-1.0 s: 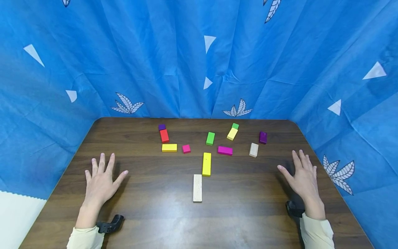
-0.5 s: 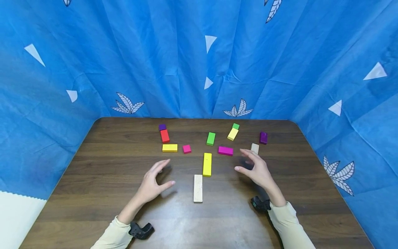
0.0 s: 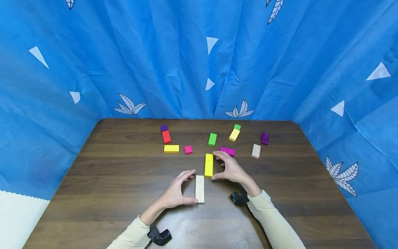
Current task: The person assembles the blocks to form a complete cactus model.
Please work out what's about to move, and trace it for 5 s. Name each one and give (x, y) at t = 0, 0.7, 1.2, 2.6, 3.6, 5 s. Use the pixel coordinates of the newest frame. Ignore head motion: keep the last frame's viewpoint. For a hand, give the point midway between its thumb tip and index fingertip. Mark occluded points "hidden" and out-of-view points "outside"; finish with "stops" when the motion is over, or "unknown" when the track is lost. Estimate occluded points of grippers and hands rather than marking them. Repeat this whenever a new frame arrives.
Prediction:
long natural wood block: (200, 189) (200, 189) (202, 194) (207, 210) stops
long yellow block: (209, 165) (209, 165) (209, 165) (206, 180) stops
left hand: (196, 187) (197, 191) (199, 197) (204, 214) (204, 213) (208, 201)
right hand: (212, 166) (211, 167) (211, 166) (209, 182) (208, 182) (190, 148)

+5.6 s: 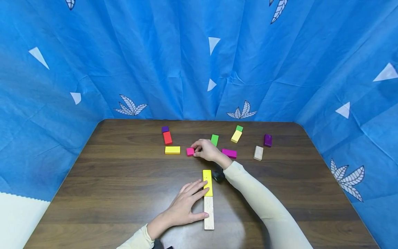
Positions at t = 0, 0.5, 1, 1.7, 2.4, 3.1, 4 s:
small pink cube: (190, 151) (201, 155) (207, 163) stops
right hand: (192, 152) (203, 157) (209, 165) (209, 168) (229, 153) (235, 154) (235, 156)

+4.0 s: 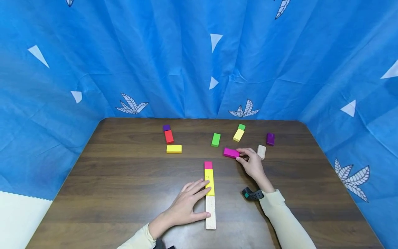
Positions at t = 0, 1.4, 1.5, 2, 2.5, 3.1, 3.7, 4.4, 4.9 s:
magenta rectangular block: (231, 153) (222, 176) stops
short natural wood block: (261, 152) (261, 152) (261, 152) (261, 152) (261, 152) (261, 152) (260, 152) (259, 152) (247, 154)
right hand: (237, 155) (227, 177) (227, 177) (227, 178) (239, 166) (265, 153) (265, 154) (264, 154) (252, 155)

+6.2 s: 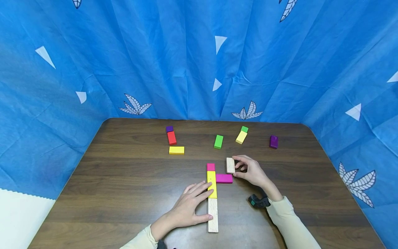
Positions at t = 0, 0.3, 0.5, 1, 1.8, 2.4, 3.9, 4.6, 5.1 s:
dark purple rectangular block: (274, 142) (274, 142) (274, 142) (274, 142) (274, 142) (274, 142) (260, 141) (237, 149) (233, 152)
right hand: (234, 167) (233, 168) (232, 168) (232, 168) (275, 139) (279, 141) (264, 142) (240, 150) (235, 153)

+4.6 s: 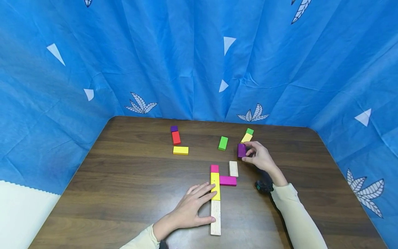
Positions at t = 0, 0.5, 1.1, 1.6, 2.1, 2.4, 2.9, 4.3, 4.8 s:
dark purple rectangular block: (242, 151) (238, 154) (234, 155) stops
right hand: (245, 152) (240, 155) (238, 156) (238, 156) (237, 156) (239, 154) (236, 165) (233, 172) (233, 172)

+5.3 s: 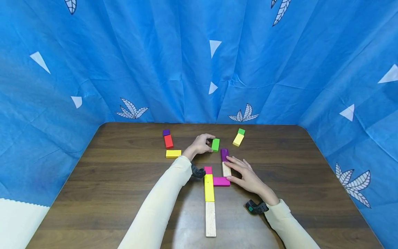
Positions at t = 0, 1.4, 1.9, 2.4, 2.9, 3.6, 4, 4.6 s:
green rectangular block: (215, 145) (206, 157) stops
left hand: (214, 145) (205, 158) (204, 156) (205, 157) (205, 158) (209, 183) (212, 196) (212, 197)

